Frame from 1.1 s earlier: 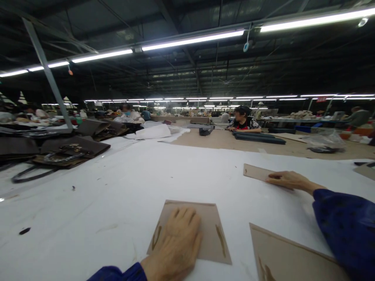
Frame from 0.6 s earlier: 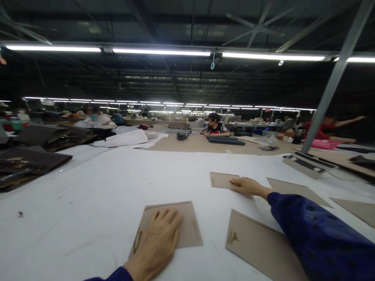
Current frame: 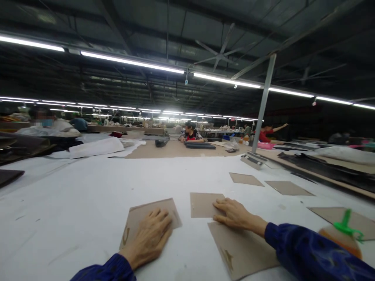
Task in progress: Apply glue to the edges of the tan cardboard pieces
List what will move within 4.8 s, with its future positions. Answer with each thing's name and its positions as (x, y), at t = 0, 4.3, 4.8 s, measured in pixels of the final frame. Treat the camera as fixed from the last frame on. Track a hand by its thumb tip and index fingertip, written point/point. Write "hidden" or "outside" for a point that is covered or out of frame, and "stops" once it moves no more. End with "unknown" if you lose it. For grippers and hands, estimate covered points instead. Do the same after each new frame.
tan cardboard piece: (150, 221) (163, 239) (179, 251)
tan cardboard piece: (207, 205) (234, 244) (234, 244)
amber glue bottle with green nozzle: (340, 242) (340, 242) (227, 209)
left hand: (170, 228)/(172, 224) (152, 251)/(136, 232) (172, 264)/(154, 223)

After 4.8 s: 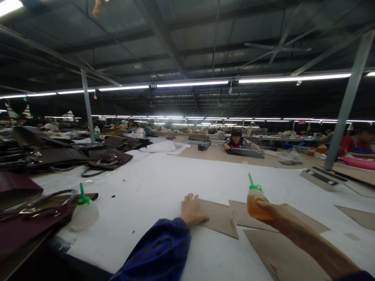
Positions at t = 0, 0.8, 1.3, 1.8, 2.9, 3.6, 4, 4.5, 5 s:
tan cardboard piece: (213, 217) (214, 216) (223, 209) (216, 201) (222, 201) (224, 208) (221, 204) (221, 201) (228, 209)
amber glue bottle with green nozzle: (258, 205) (229, 197) (246, 200) (256, 194) (256, 197) (247, 202) (246, 212) (244, 218) (249, 203)
left hand: (208, 219)/(198, 197) (203, 207)/(193, 185) (197, 183)/(202, 188) (211, 199)/(212, 199) (217, 202)/(218, 202) (224, 210)/(227, 208) (226, 214)/(231, 207) (228, 216)/(233, 207) (227, 214)/(231, 212)
right hand: (251, 199)/(247, 203) (228, 195)/(222, 198) (248, 197)/(241, 197) (257, 192)/(251, 189) (260, 191)/(255, 188) (241, 207)/(245, 187) (238, 219)/(242, 193) (237, 224)/(239, 198) (243, 207)/(250, 188)

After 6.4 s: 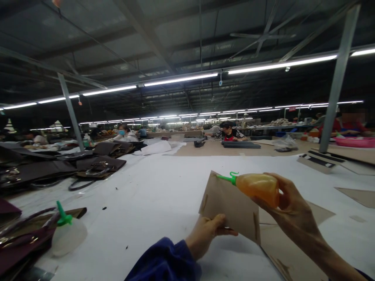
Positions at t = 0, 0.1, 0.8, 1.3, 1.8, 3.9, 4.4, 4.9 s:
tan cardboard piece: (230, 205) (228, 203) (211, 189) (208, 188) (203, 186) (210, 195) (189, 188) (181, 194)
amber glue bottle with green nozzle: (258, 189) (258, 189) (270, 185) (269, 186) (260, 197) (309, 173) (342, 178) (347, 177)
left hand: (228, 213)/(231, 211) (226, 210)/(229, 209) (211, 198)/(213, 196) (208, 196)/(211, 196) (202, 195)/(200, 190) (210, 200)/(208, 196) (190, 187)/(188, 191) (194, 198)/(192, 207)
right hand: (254, 194)/(265, 175) (253, 195)/(263, 175) (261, 190)/(275, 171) (262, 191)/(271, 171) (256, 203)/(256, 180) (304, 168)/(311, 170) (336, 169)/(346, 178) (341, 175)/(353, 178)

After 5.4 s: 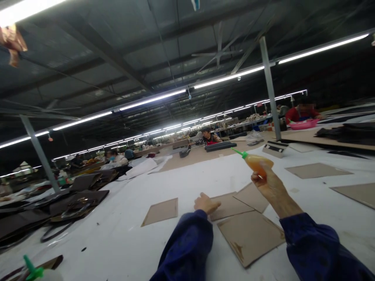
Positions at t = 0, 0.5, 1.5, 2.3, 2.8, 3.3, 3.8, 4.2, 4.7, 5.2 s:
tan cardboard piece: (227, 205) (230, 204) (228, 200) (211, 214) (208, 192) (211, 198) (214, 198) (215, 199) (215, 198) (209, 192)
amber glue bottle with green nozzle: (258, 164) (260, 166) (258, 166) (243, 172) (229, 174) (213, 189) (217, 184) (220, 182) (225, 176) (227, 175)
left hand: (220, 205)/(202, 196) (239, 217)/(221, 195) (223, 214)/(227, 211) (204, 208)/(201, 203) (198, 194)/(201, 194) (205, 200)/(206, 194) (208, 201)/(210, 198) (211, 202)/(213, 198) (210, 202)/(212, 199) (204, 198)/(208, 197)
right hand: (257, 161)/(262, 163) (259, 160)/(263, 164) (257, 161)/(261, 166) (243, 167)/(246, 170) (227, 174)/(230, 171) (212, 198)/(215, 177) (214, 191)/(220, 173) (217, 189)/(222, 171) (220, 183)/(230, 165) (222, 181)/(231, 164)

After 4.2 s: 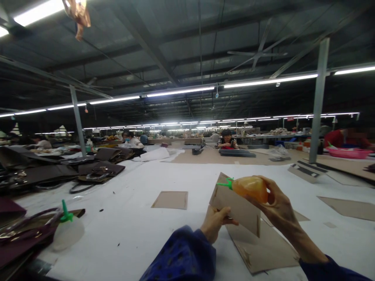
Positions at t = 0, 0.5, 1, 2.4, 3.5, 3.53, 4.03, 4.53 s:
tan cardboard piece: (236, 205) (236, 204) (231, 196) (202, 181) (168, 203) (164, 208) (162, 228) (162, 228)
amber glue bottle with green nozzle: (250, 189) (258, 185) (260, 184) (252, 194) (275, 182) (275, 181) (273, 182) (279, 183)
left hand: (234, 207)/(234, 203) (233, 206)/(233, 204) (228, 201)/(228, 200) (197, 187)/(195, 185) (160, 211)/(158, 212) (158, 215)/(156, 216) (165, 233)/(153, 265) outside/(262, 246)
right hand: (246, 195)/(254, 178) (252, 190)/(263, 174) (254, 189)/(265, 174) (247, 199)/(250, 185) (271, 180)/(272, 179) (271, 180)/(272, 179) (273, 180)/(273, 179) (279, 179)/(280, 179)

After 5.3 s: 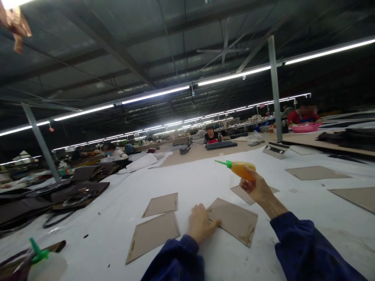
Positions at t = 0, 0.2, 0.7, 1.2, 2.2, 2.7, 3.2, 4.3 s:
tan cardboard piece: (233, 221) (233, 220) (228, 213) (229, 213) (219, 200) stops
amber glue bottle with green nozzle: (243, 170) (243, 174) (238, 178) (231, 179) (219, 183) (222, 180) (223, 179) (226, 176)
left hand: (219, 220)/(208, 212) (220, 224)/(208, 211) (214, 211)/(209, 204) (218, 207)/(218, 206) (214, 202)/(212, 194) (214, 201)/(211, 193) (215, 202)/(213, 196) (213, 200)/(213, 197)
right hand: (243, 167)/(244, 168) (244, 170)/(244, 172) (237, 174)/(239, 174) (232, 176)/(232, 175) (217, 186)/(220, 174) (219, 183)/(225, 171) (220, 184)/(226, 170) (222, 180)/(230, 167)

